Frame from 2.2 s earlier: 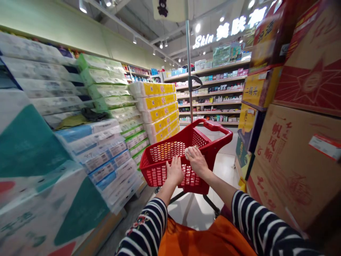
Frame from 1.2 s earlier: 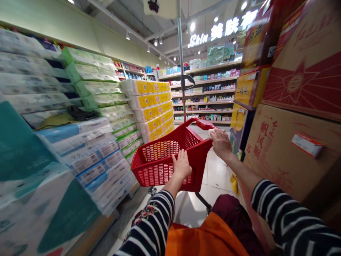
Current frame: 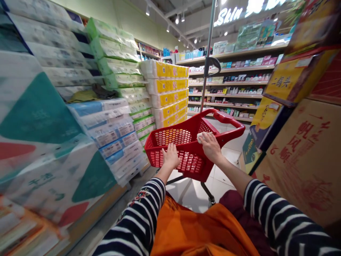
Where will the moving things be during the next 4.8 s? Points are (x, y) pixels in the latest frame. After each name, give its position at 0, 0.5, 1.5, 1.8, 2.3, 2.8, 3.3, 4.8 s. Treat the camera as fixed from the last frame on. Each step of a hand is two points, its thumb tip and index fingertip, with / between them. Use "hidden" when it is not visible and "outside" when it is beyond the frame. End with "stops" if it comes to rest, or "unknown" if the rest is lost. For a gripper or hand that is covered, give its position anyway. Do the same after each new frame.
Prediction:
white wiping cloth: (200, 138) (185, 142) (160, 147) (158, 155) (148, 156) hidden hidden hidden
left hand: (179, 157)/(176, 144) (168, 158)/(165, 145) (156, 144)/(160, 143) (159, 154)/(162, 154) (151, 159)/(150, 159) (147, 161)/(146, 158) (152, 161)/(154, 160) (157, 168)/(156, 155)
right hand: (202, 143)/(198, 138) (188, 147)/(183, 142) (163, 149)/(157, 146) (163, 163)/(156, 153) (152, 159)/(146, 156) (152, 164)/(146, 162) (151, 168)/(142, 162) (166, 163)/(161, 161)

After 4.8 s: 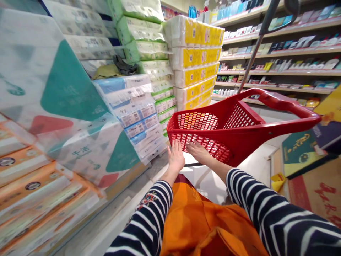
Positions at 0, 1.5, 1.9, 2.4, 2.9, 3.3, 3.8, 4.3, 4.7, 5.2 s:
white wiping cloth: hidden (227, 141) (248, 140) (246, 131) (225, 141) (213, 131) (204, 143) (199, 142) (204, 129) (194, 140)
left hand: (181, 155)/(180, 140) (215, 160)/(216, 145) (233, 161)/(235, 143) (225, 156)/(227, 140) (218, 156)/(219, 141) (208, 152)/(206, 137) (201, 156)/(199, 141) (205, 149)/(205, 149) (196, 149)/(195, 138) (190, 150)/(189, 136)
right hand: (190, 151)/(184, 148) (232, 149)/(225, 142) (253, 149)/(247, 140) (251, 141)/(245, 131) (228, 148)/(220, 141) (217, 138)/(209, 131) (208, 151)/(201, 145) (204, 153)/(198, 143) (209, 138)/(201, 132) (200, 147)/(192, 141)

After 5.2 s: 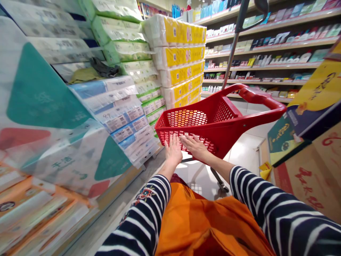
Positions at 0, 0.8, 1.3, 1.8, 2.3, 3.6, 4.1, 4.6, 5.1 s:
white wiping cloth: (182, 139) (169, 128) (171, 141) (176, 138) (181, 134) (246, 114) (247, 111) (244, 110) (228, 117)
left hand: (178, 150)/(177, 136) (167, 147)/(165, 134) (166, 149)/(164, 137) (166, 150)/(164, 137) (179, 149)/(178, 135) (194, 142)/(192, 126) (197, 141)/(198, 127) (204, 145)/(201, 128) (204, 146)/(203, 129)
right hand: (188, 146)/(180, 141) (176, 137)/(167, 132) (174, 146)/(168, 143) (174, 146)/(169, 143) (188, 142)/(180, 137) (247, 122)/(243, 110) (254, 119)/(245, 110) (247, 118)/(239, 110) (233, 125)/(223, 119)

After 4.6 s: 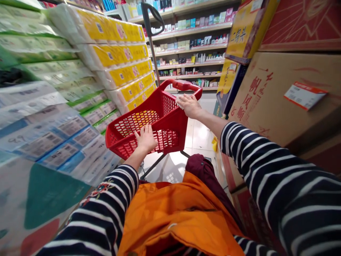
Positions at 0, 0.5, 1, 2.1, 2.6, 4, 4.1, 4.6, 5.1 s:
small red shopping cart: (156, 123) (152, 124) (149, 123) (147, 123) (150, 121) (153, 120) stops
white wiping cloth: (179, 102) (169, 110) (165, 112) (154, 126) (166, 126) (148, 134) (140, 135) (145, 134) (166, 128)
left hand: (156, 139)/(150, 125) (156, 140)/(152, 125) (141, 145)/(135, 132) (148, 154)/(144, 138) (153, 152)/(150, 137) (142, 152)/(138, 138) (140, 153)/(138, 138) (143, 150)/(141, 136) (147, 149)/(146, 136)
right hand: (182, 107)/(176, 102) (174, 115)/(166, 112) (170, 117)/(162, 113) (156, 130)/(151, 130) (169, 132)/(162, 130) (152, 141)/(146, 134) (145, 143)/(140, 136) (150, 142)/(145, 135) (167, 136)/(163, 128)

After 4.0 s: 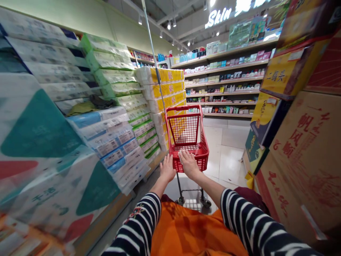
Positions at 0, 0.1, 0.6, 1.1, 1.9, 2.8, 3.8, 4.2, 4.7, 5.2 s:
small red shopping cart: (186, 141) (187, 139) (187, 141) (189, 140) (190, 135) (190, 134) (187, 138) stops
white wiping cloth: (181, 153) (174, 153) (179, 152) (198, 150) (187, 147) (184, 147) (201, 147) (195, 149) (184, 151) (179, 151)
left hand: (173, 170)/(171, 155) (172, 170)/(171, 155) (174, 167)/(174, 154) (178, 168)/(179, 154) (184, 163)/(180, 152) (181, 161)/(178, 151) (178, 167)/(176, 153) stops
right hand: (183, 161)/(179, 153) (178, 162)/(173, 154) (182, 161)/(178, 153) (199, 159)/(195, 150) (186, 154)/(184, 148) (183, 155)/(180, 151) (203, 152)/(200, 145) (199, 154)/(195, 148) (188, 160)/(182, 153) (182, 160)/(177, 153)

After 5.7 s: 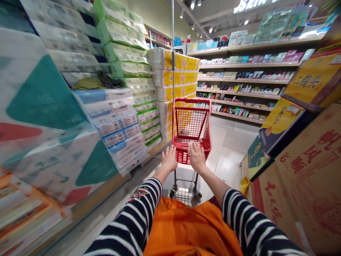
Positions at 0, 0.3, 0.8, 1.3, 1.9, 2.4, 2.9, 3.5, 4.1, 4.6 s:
white wiping cloth: (191, 145) (182, 145) (188, 146) (191, 146) hidden hidden hidden hidden (201, 151) (202, 149)
right hand: (192, 153)/(190, 144) (186, 155)/(181, 146) (189, 155)/(185, 146) (196, 156)/(189, 147) (183, 169)/(176, 165) (183, 169)/(178, 160) (187, 165)/(181, 162) (194, 164)/(188, 160) (202, 159)/(197, 151) (204, 159)/(198, 152)

